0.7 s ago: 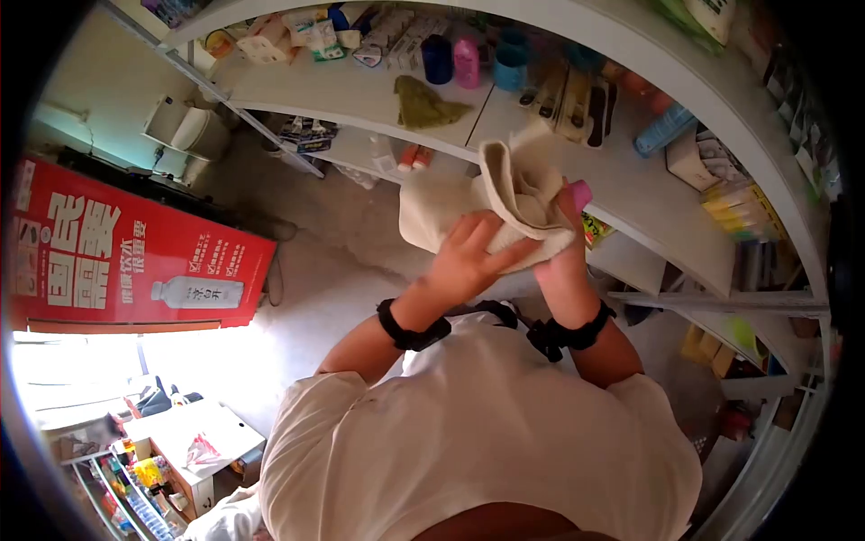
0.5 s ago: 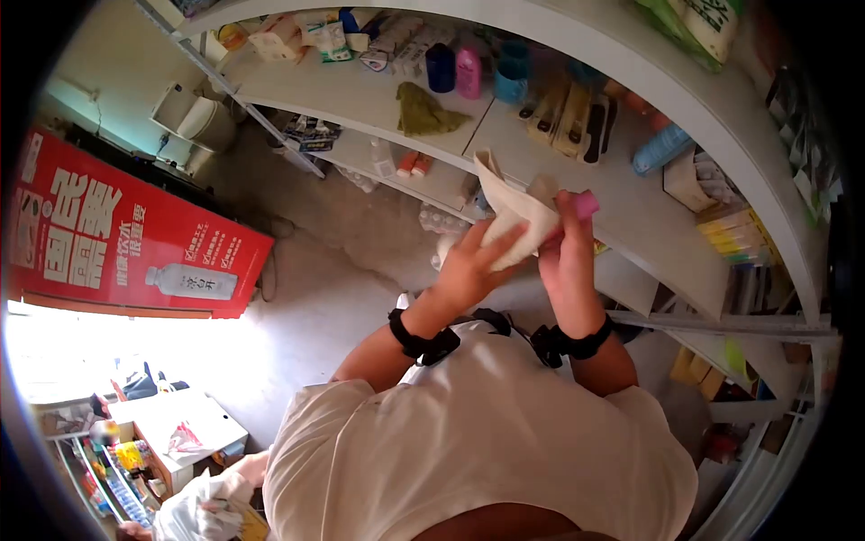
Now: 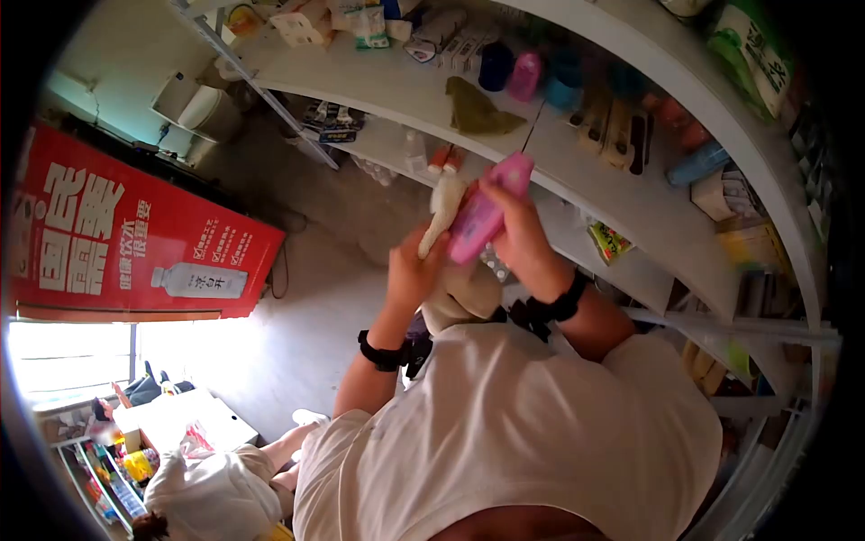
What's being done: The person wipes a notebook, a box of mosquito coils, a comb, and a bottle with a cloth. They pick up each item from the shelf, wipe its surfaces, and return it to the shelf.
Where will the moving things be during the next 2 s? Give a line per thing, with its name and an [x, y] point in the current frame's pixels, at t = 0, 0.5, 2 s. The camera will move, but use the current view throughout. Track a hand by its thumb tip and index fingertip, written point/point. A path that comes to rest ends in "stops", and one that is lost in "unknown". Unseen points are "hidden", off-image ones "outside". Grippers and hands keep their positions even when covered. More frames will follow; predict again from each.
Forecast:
cream cloth: [456, 257] [345, 246] [241, 135]
pink bottle: [485, 208] [539, 133] [533, 99]
left hand: [444, 237]/[438, 225] [323, 229]/[324, 224] [227, 138]/[230, 129]
right hand: [487, 183]/[486, 170] [542, 107]/[564, 108] [425, 63]/[428, 46]

